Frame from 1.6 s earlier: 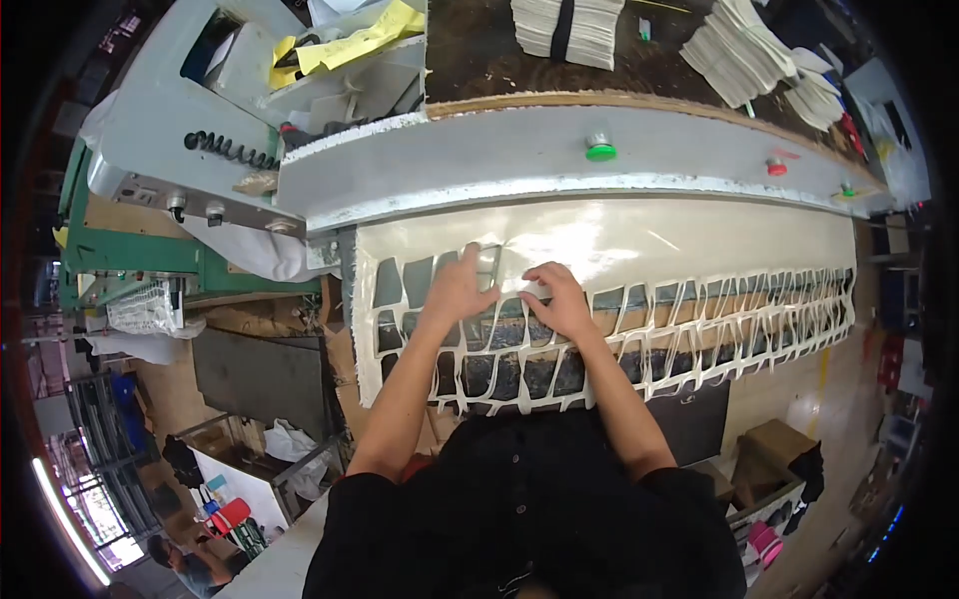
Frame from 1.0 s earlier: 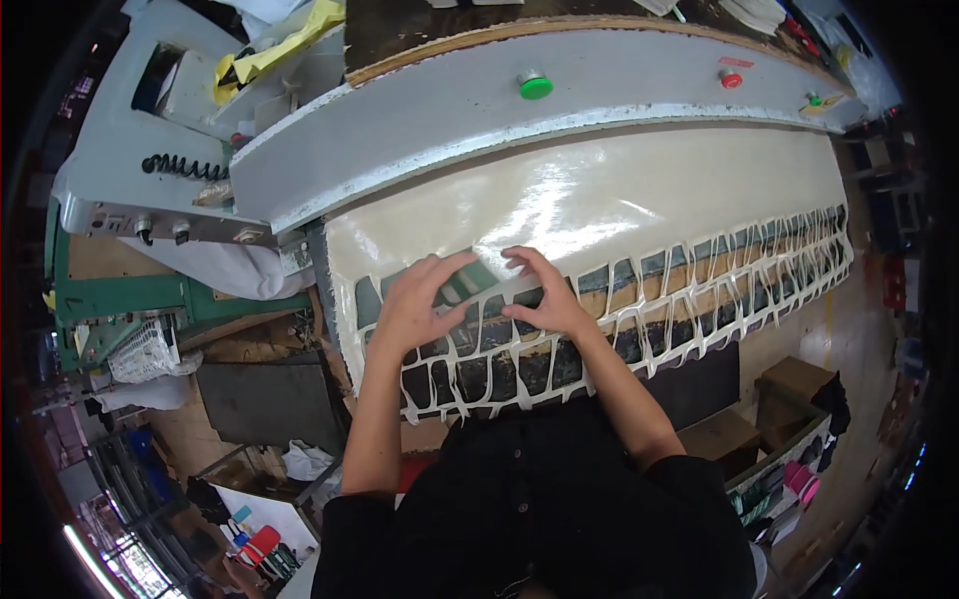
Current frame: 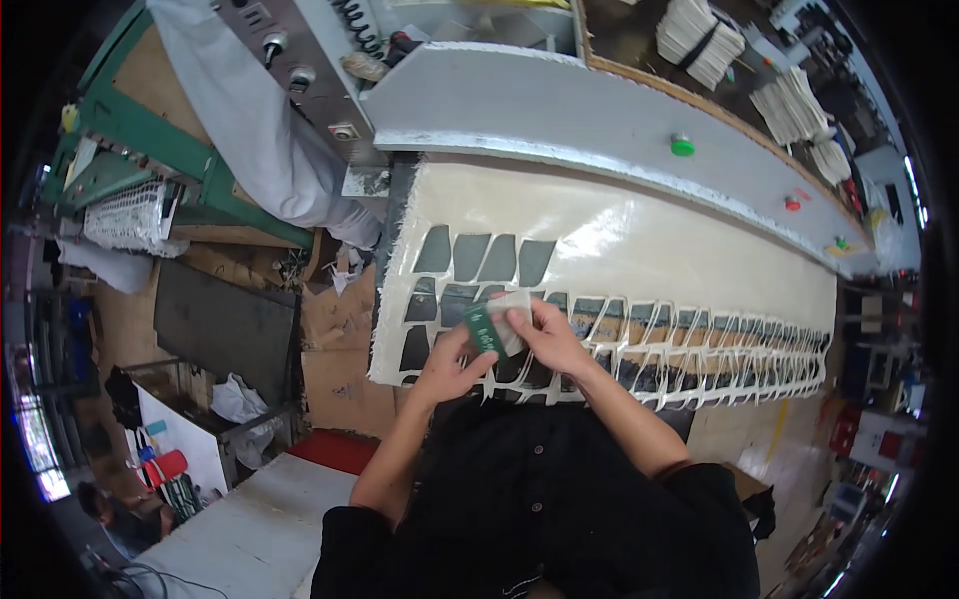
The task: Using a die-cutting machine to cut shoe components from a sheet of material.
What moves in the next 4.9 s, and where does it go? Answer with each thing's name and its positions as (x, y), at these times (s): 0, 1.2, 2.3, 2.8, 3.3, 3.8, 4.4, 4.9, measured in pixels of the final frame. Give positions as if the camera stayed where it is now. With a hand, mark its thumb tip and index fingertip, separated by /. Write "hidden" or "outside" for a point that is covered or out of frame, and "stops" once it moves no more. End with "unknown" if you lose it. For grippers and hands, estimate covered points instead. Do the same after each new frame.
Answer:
green metal cutting die: (484, 331) (561, 265) (571, 211) (570, 213) (569, 214) (568, 215) (600, 257) (596, 266)
large cream sheet with cut-out holes: (599, 297) (599, 297) (619, 263) (621, 210) (640, 209) (642, 254) (641, 286) (641, 286)
worn sliding cutting table: (602, 329) (602, 329) (619, 288) (624, 235) (645, 231) (651, 276) (642, 301) (642, 301)
small stack of cream cut pieces: (509, 317) (531, 163) stops
left hand: (489, 355)/(489, 323) (536, 296)/(534, 271) (549, 331)/(551, 316) (559, 316)/(558, 280) (553, 298)/(552, 274) (549, 287)/(537, 250) (548, 314)/(539, 279) (581, 324)/(581, 278)
right hand: (505, 313)/(496, 296) (564, 292)/(571, 261) (617, 197)/(621, 192) (604, 298)/(610, 278) (595, 305)/(607, 285) (594, 256)/(577, 238) (588, 281)/(620, 249) (586, 298)/(598, 261)

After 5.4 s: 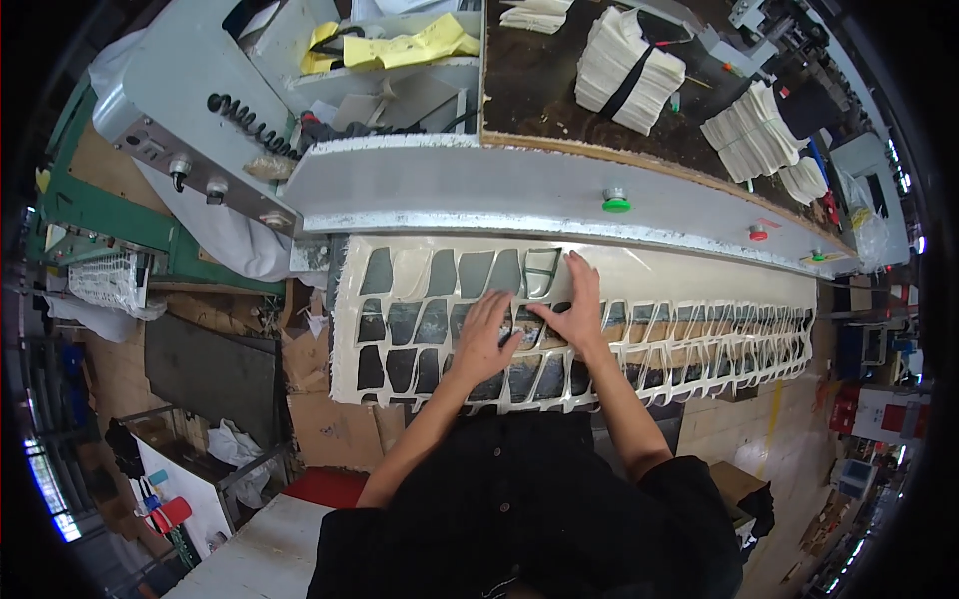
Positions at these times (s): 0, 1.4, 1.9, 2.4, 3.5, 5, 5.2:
green metal cutting die: (541, 274) hidden (537, 284) (583, 300) (571, 284) hidden (569, 263)
large cream sheet with cut-out holes: (596, 301) (626, 262) (597, 319) (597, 319) (597, 319) (607, 255) (613, 282)
worn sliding cutting table: (602, 332) (639, 294) (598, 352) (598, 352) (598, 352) (613, 284) (622, 314)
left hand: (520, 337)/(513, 295) (496, 356)/(490, 338) (525, 361)/(518, 317) (523, 377)/(520, 340) (538, 340)/(534, 311) (506, 359)/(492, 334) (525, 335)/(513, 300)
right hand: (538, 292)/(561, 262) (539, 365)/(553, 338) (531, 301)/(550, 265) (607, 321)/(580, 296) (576, 306)/(590, 287) (545, 357)/(558, 336) (566, 313)/(564, 287)

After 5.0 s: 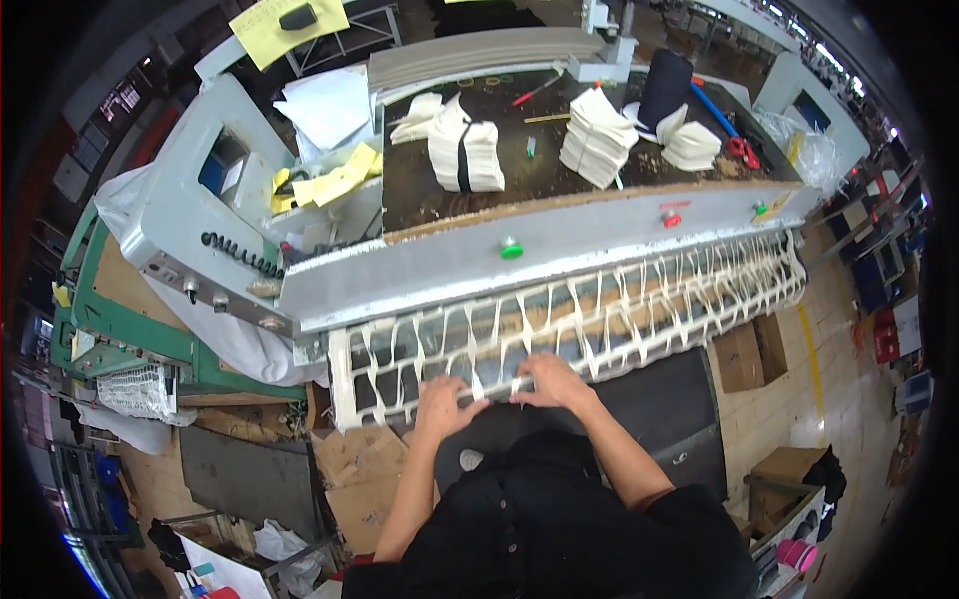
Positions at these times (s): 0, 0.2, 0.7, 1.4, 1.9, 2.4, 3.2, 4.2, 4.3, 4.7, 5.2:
green metal cutting die: hidden (512, 309) (508, 340) (520, 428) (553, 386) (569, 332) (553, 342) (551, 306) (551, 306) hidden hidden
large cream sheet with cut-out holes: (557, 294) (572, 315) (583, 356) (583, 356) (583, 356) (583, 356) (583, 356) (583, 356) (578, 334) (577, 288) (533, 289)
worn sliding cutting table: (562, 316) (579, 340) (589, 384) (589, 384) (589, 384) (589, 384) (589, 384) (589, 384) (584, 361) (584, 306) (539, 307)
small stack of cream cut pieces: hidden hidden hidden (502, 419) (503, 383) (455, 346) stops
left hand: (481, 405)/(465, 387) (492, 381)/(474, 354) (516, 412)/(499, 378) (520, 422)/(513, 405) (499, 383)/(484, 373) (519, 378)/(497, 357) (545, 372)/(544, 362) (529, 350)/(517, 336) (520, 320)/(508, 314) (514, 298)/(506, 311) (538, 373)/(524, 355)
right hand: (515, 396)/(524, 376) (525, 354)/(517, 332) (536, 362)/(521, 347) (573, 412)/(546, 411) (566, 372)/(543, 375) (549, 365)/(552, 335) (572, 367)/(570, 348) (572, 377)/(576, 353) (583, 395)/(585, 375) (580, 384)/(584, 356) (582, 366)/(586, 342)

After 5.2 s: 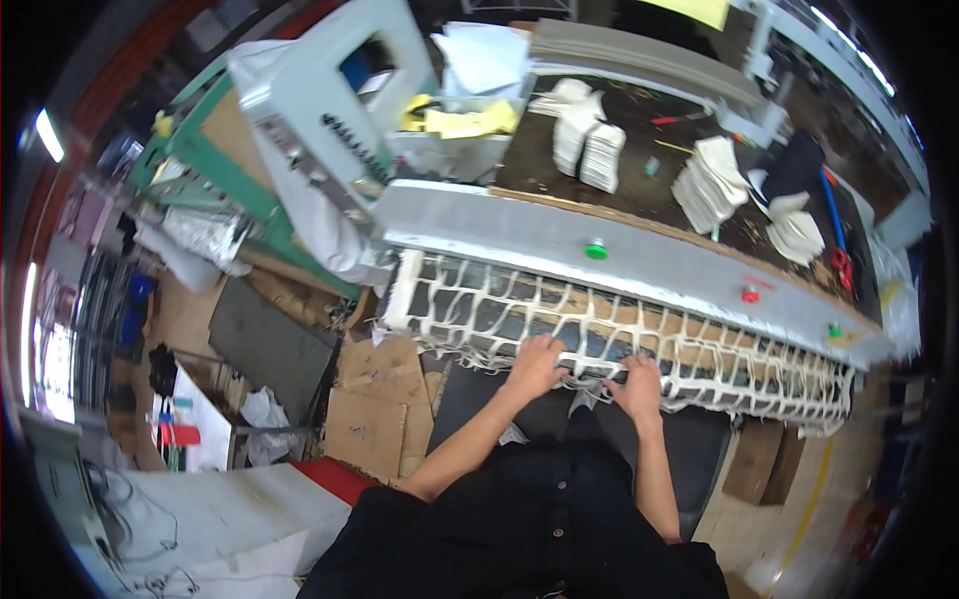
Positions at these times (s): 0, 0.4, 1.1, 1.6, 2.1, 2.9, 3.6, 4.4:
green metal cutting die: hidden hidden (594, 331) (619, 339) (620, 351) (629, 332) (627, 327) (626, 321)
large cream sheet with cut-out holes: (599, 297) (575, 289) (598, 357) (598, 357) (598, 357) (643, 358) (665, 337) (638, 347)
worn sliding cutting table: (596, 314) (572, 308) (595, 385) (595, 385) (595, 385) (632, 385) (659, 358) (633, 375)
left hand: (566, 371)/(562, 348) (567, 381)/(563, 359) (582, 396)/(577, 357) (579, 398)/(577, 365) (600, 374)/(599, 363) (606, 340)/(601, 329) (569, 401)/(563, 382) (591, 368)/(579, 349)
right hand: (606, 385)/(621, 365) (612, 393)/(628, 375) (592, 353)/(607, 323) (628, 370)/(618, 359) (618, 377)/(625, 373) (623, 368)/(644, 341) (615, 419)/(627, 393) (639, 360)/(625, 341)

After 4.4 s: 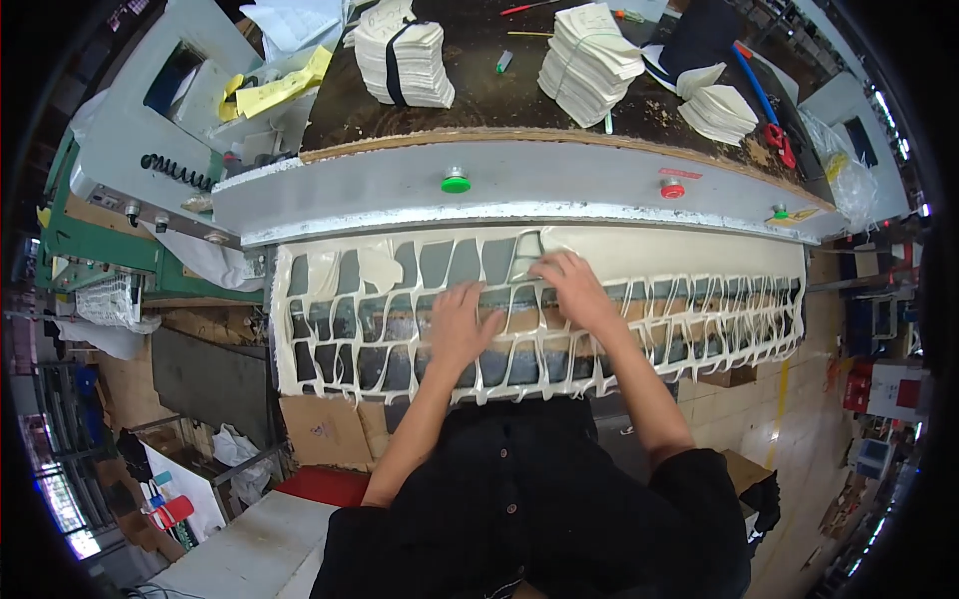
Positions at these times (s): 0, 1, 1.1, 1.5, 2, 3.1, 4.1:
green metal cutting die: (526, 256) (560, 308) (560, 308) (559, 296) (553, 239) hidden (610, 297)
large cream sheet with cut-out holes: (547, 283) (541, 324) (541, 324) (541, 324) (547, 261) (545, 230) (550, 327)
worn sliding cutting table: (547, 319) (539, 356) (539, 356) (539, 356) (547, 291) (543, 250) (556, 362)
left hand: (499, 317)/(481, 300) (546, 368)/(542, 328) (545, 368)/(541, 327) (543, 353)/(540, 313) (463, 207)/(451, 224) (478, 333)/(460, 309) (518, 356)/(514, 339)
right hand: (553, 295)/(530, 278) (557, 337)/(563, 304) (556, 336)/(563, 305) (555, 322)/(564, 291) (541, 327)/(554, 291) (519, 330)/(544, 309) (610, 314)/(619, 283)

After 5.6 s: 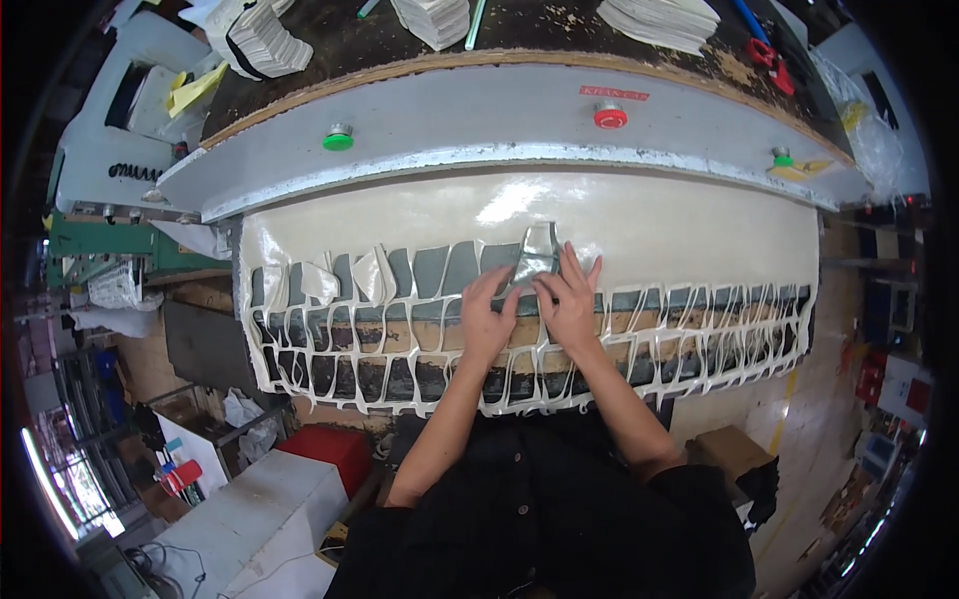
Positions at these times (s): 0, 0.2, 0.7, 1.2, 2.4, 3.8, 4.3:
green metal cutting die: (536, 256) (537, 256) (532, 266) (533, 265) hidden (566, 278) (564, 281)
large cream sheet with cut-out holes: (517, 292) (517, 292) (517, 292) (517, 292) (531, 249) (516, 309) (516, 309)
worn sliding cutting table: (521, 332) (521, 332) (521, 332) (521, 332) (528, 270) (519, 347) (519, 347)
left hand: (519, 293)/(508, 264) (516, 291)/(505, 265) (515, 295)/(510, 278) (514, 295)/(511, 279) (482, 378)/(470, 350) (503, 341)/(491, 316) (549, 346)/(545, 305)
right hand: (539, 281)/(540, 276) (541, 279)/(542, 272) (539, 294)/(544, 284) (539, 292)/(546, 284) (550, 384)/(560, 350) (560, 302)/(579, 267) (562, 311)/(574, 273)

